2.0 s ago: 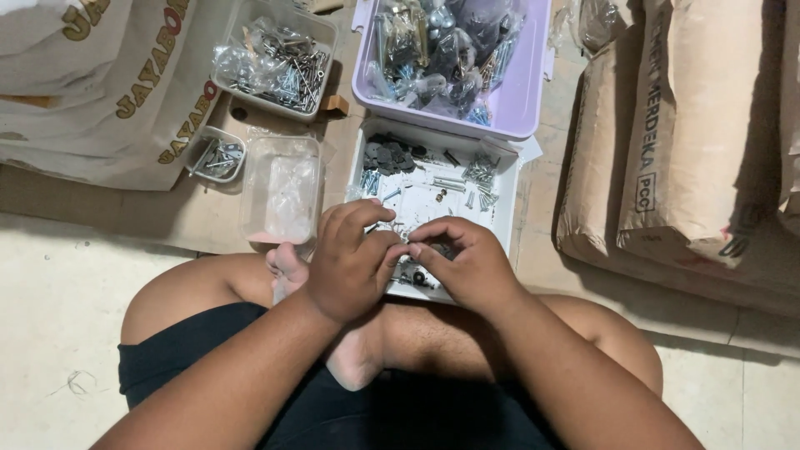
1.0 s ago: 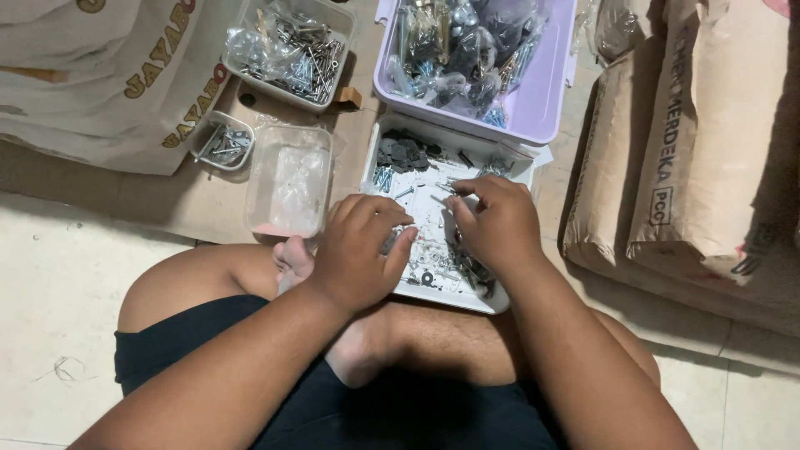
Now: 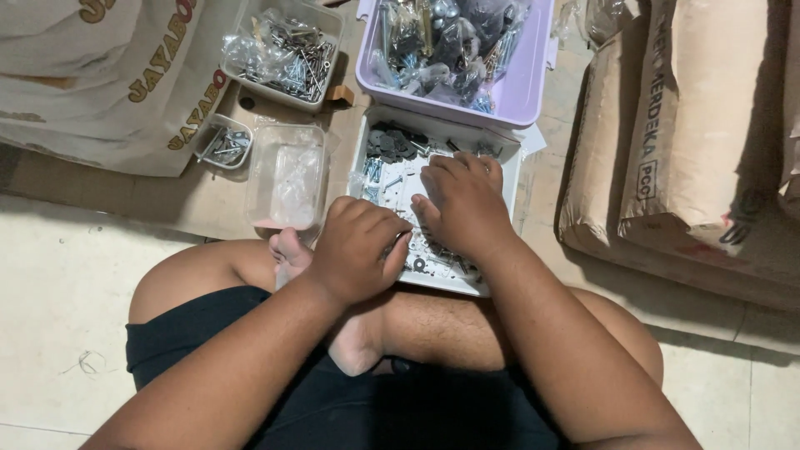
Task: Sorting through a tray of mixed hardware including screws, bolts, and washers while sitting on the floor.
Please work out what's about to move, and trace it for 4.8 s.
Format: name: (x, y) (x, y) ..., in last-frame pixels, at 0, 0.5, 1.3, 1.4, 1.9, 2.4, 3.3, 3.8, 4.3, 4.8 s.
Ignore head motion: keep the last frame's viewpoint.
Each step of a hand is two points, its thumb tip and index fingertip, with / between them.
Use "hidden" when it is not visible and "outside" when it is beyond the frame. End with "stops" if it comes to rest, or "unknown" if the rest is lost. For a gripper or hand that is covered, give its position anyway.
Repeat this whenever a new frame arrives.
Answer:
left hand: (411, 234)/(409, 226) (415, 238)/(413, 228) (371, 202)/(383, 187) (367, 198)/(378, 181) (374, 224)/(394, 212) (370, 208)/(382, 197) (375, 207)/(386, 198) (376, 210)/(385, 204) (360, 200)/(367, 190) (356, 194)/(357, 187)
right hand: (418, 199)/(427, 172) (435, 196)/(437, 169) (465, 207)/(463, 182) (473, 215)/(472, 189) (466, 259)/(466, 229) (459, 263)/(460, 240) (446, 275)/(439, 245) (435, 267)/(433, 259) (496, 211)/(498, 193) (494, 209)/(494, 190)

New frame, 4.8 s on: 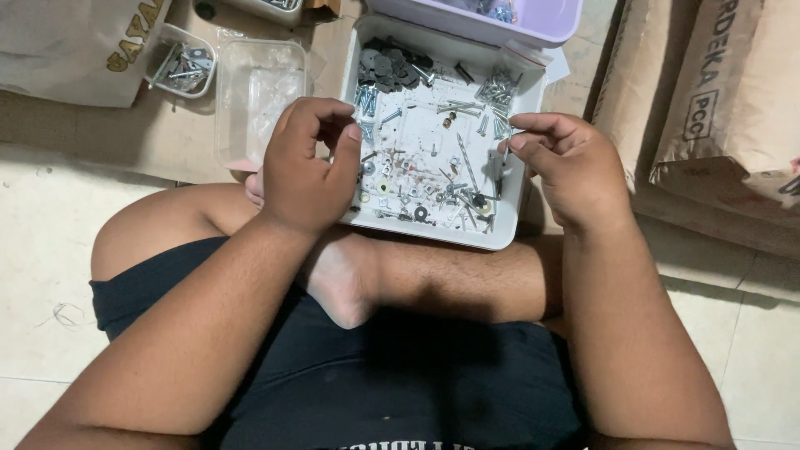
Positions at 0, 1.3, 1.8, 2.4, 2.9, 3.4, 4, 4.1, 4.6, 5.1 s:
long silver screw: (504, 155) (497, 148) (491, 171) hidden hidden hidden hidden hidden (496, 177) (496, 177)
left hand: (347, 123)/(349, 114) (351, 128)/(354, 123) (351, 126)/(354, 121) (351, 130)/(353, 128) (350, 128)/(354, 126) (336, 121)/(338, 110) (328, 110)/(327, 88) (325, 109)/(326, 88) (312, 102)/(311, 85) (319, 105)/(320, 89)
right hand: (515, 144)/(516, 120) (515, 138)/(513, 128) (506, 163)/(505, 151) (446, 146)/(444, 128) (482, 163)/(476, 142) (441, 189)/(437, 170) (450, 192)/(442, 174) (450, 187)/(448, 171) (378, 196)/(376, 172) (405, 205)/(400, 184)

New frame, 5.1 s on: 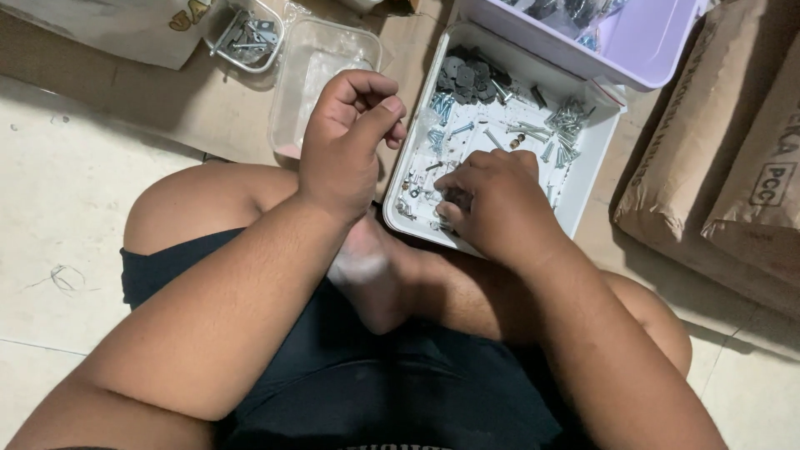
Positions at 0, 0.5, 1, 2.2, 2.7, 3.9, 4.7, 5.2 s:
left hand: (389, 106)/(391, 89) (408, 119)/(410, 100) (420, 127)/(423, 108) (448, 208)/(474, 198) (431, 160)/(452, 142) (432, 154)/(442, 132) (462, 194)/(470, 185) (462, 192)/(464, 183)
right hand: (445, 214)/(442, 193) (431, 203)/(439, 201) (435, 204)/(450, 208) (520, 233)/(516, 206) (471, 235)/(461, 223) (516, 194)/(524, 186) (476, 202)/(478, 195) (599, 113)/(607, 108)

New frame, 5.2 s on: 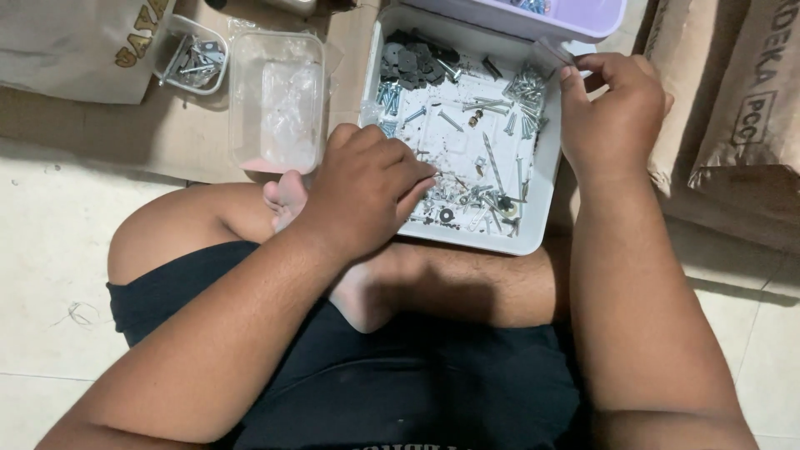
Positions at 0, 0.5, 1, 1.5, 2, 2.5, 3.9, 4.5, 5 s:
small clear zip bag of screws: (534, 77) (561, 77) (493, 139) (481, 161) (458, 165) (443, 161) (464, 153) (463, 156) (473, 152)
left hand: (428, 182)/(430, 171) (423, 183)/(418, 176) (513, 446)/(489, 444) outside (439, 127)/(437, 128) (417, 140)/(423, 141) (439, 131)/(437, 134) (435, 136)/(429, 141) (445, 168)/(454, 106)
right hand: (573, 77)/(579, 70) (585, 78)/(590, 79) (500, 134)/(511, 135) (488, 151)/(481, 139) (454, 146)/(464, 133) (446, 166)/(446, 145) (475, 127)/(469, 119) (474, 132)/(467, 119) (481, 118)/(477, 113)

